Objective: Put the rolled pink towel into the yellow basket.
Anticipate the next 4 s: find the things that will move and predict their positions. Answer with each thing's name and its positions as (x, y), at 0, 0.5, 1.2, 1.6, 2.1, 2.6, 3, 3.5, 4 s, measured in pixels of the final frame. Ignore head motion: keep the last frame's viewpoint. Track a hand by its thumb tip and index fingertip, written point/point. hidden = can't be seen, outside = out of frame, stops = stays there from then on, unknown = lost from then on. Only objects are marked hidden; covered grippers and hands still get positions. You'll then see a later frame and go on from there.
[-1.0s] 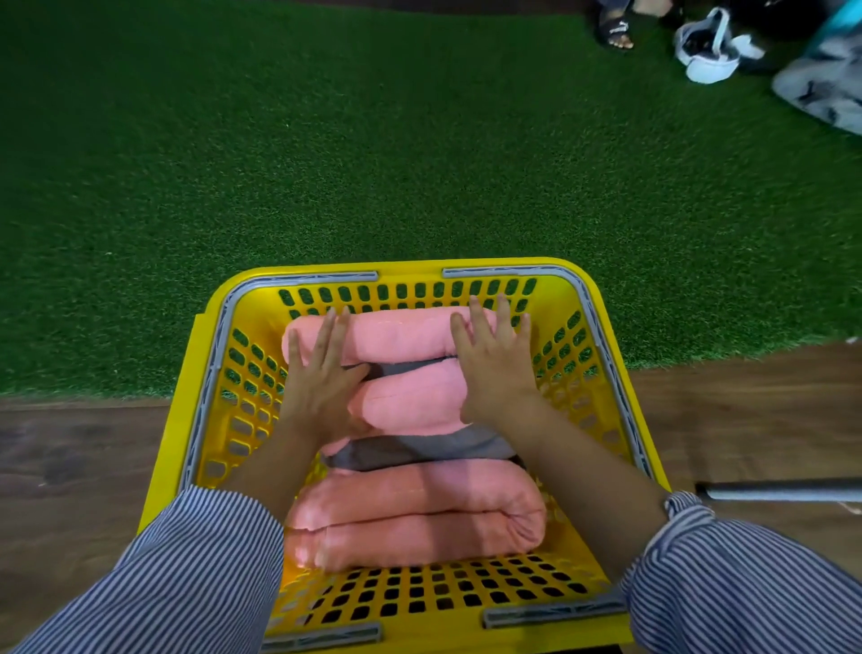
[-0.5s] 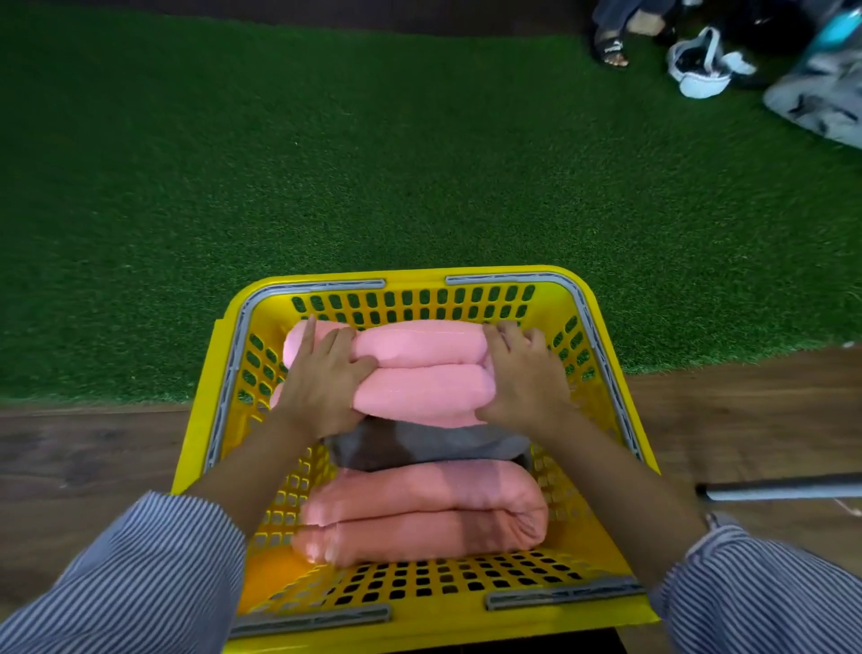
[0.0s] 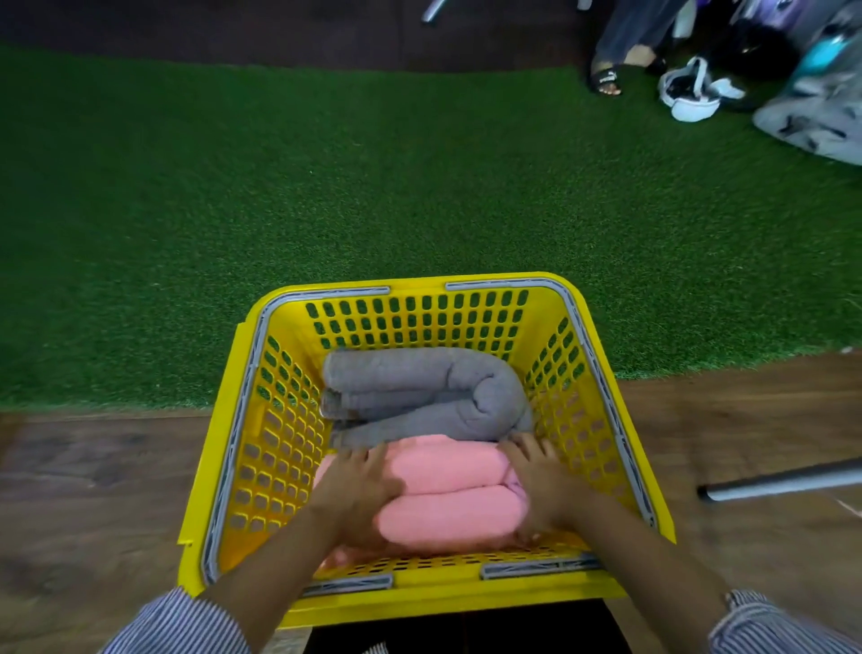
rolled gray towel: (424, 394) (424, 394) (426, 353) (425, 357) (421, 362) (411, 367) (419, 365) (418, 371) (409, 362)
left hand: (373, 562)/(379, 511) (404, 445)/(374, 435) (424, 442)/(419, 413) (434, 422)/(425, 403) (427, 437)/(405, 427) (415, 431)/(387, 417) (384, 400)/(387, 366) (383, 408)/(386, 369) (395, 442)/(387, 400)
right hand: (509, 537)/(498, 436) (479, 456)/(499, 427) (487, 379)/(504, 375) (485, 385)/(505, 378) (485, 392)/(499, 374) (474, 406)/(485, 357) (488, 395)/(463, 370) (478, 395)/(479, 380) (467, 414)/(495, 382)

